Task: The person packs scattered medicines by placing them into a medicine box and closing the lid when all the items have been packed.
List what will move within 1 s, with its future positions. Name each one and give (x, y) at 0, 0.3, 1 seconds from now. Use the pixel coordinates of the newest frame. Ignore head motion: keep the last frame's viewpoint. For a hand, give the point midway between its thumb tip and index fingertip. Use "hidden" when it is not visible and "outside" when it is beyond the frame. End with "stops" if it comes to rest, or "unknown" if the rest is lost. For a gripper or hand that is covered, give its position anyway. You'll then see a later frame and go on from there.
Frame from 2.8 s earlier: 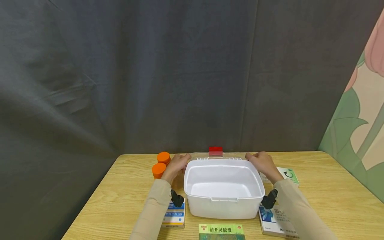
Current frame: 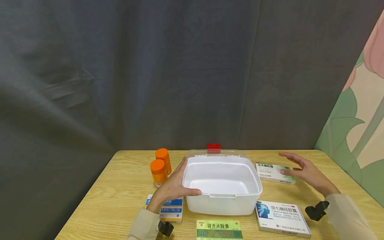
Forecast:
right hand: (286, 161) (287, 166) (287, 174)

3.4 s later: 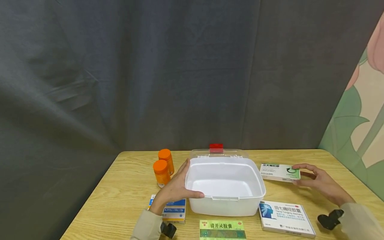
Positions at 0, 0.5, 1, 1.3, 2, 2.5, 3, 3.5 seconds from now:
white and green medicine carton: (280, 173) (279, 170) (279, 168) (280, 167) (282, 166) (285, 164) (285, 164) (277, 162)
right hand: (296, 174) (296, 173) (298, 172) (299, 172) (302, 171) (306, 171) (306, 171) (299, 169)

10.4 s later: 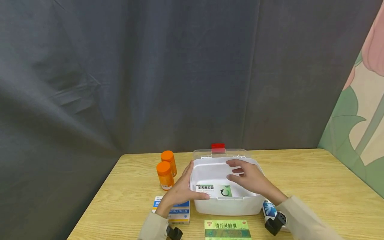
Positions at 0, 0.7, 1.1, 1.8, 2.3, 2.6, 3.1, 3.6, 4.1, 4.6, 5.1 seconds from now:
right hand: (231, 170) (246, 163) (259, 166) (283, 174) (294, 179) (296, 184) (299, 188) (299, 193) (298, 198) (300, 204) (302, 210)

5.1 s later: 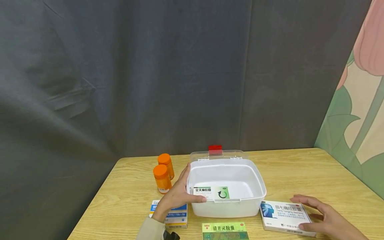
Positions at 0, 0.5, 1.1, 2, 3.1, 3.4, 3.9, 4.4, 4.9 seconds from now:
white medicine carton with blue head graphic: (287, 218) (287, 218) (288, 218) (287, 215) (290, 212) (290, 211) (293, 207) (295, 204) (297, 201)
right hand: (300, 211) (301, 215) (304, 219) (305, 214) (308, 208) (309, 209) (312, 204) (316, 202) (317, 200)

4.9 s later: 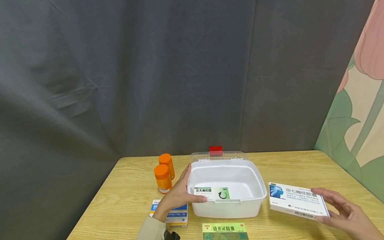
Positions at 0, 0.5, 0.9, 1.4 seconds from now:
white medicine carton with blue head graphic: (298, 201) (298, 199) (300, 197) (301, 190)
right hand: (317, 201) (318, 201) (320, 198) (323, 192)

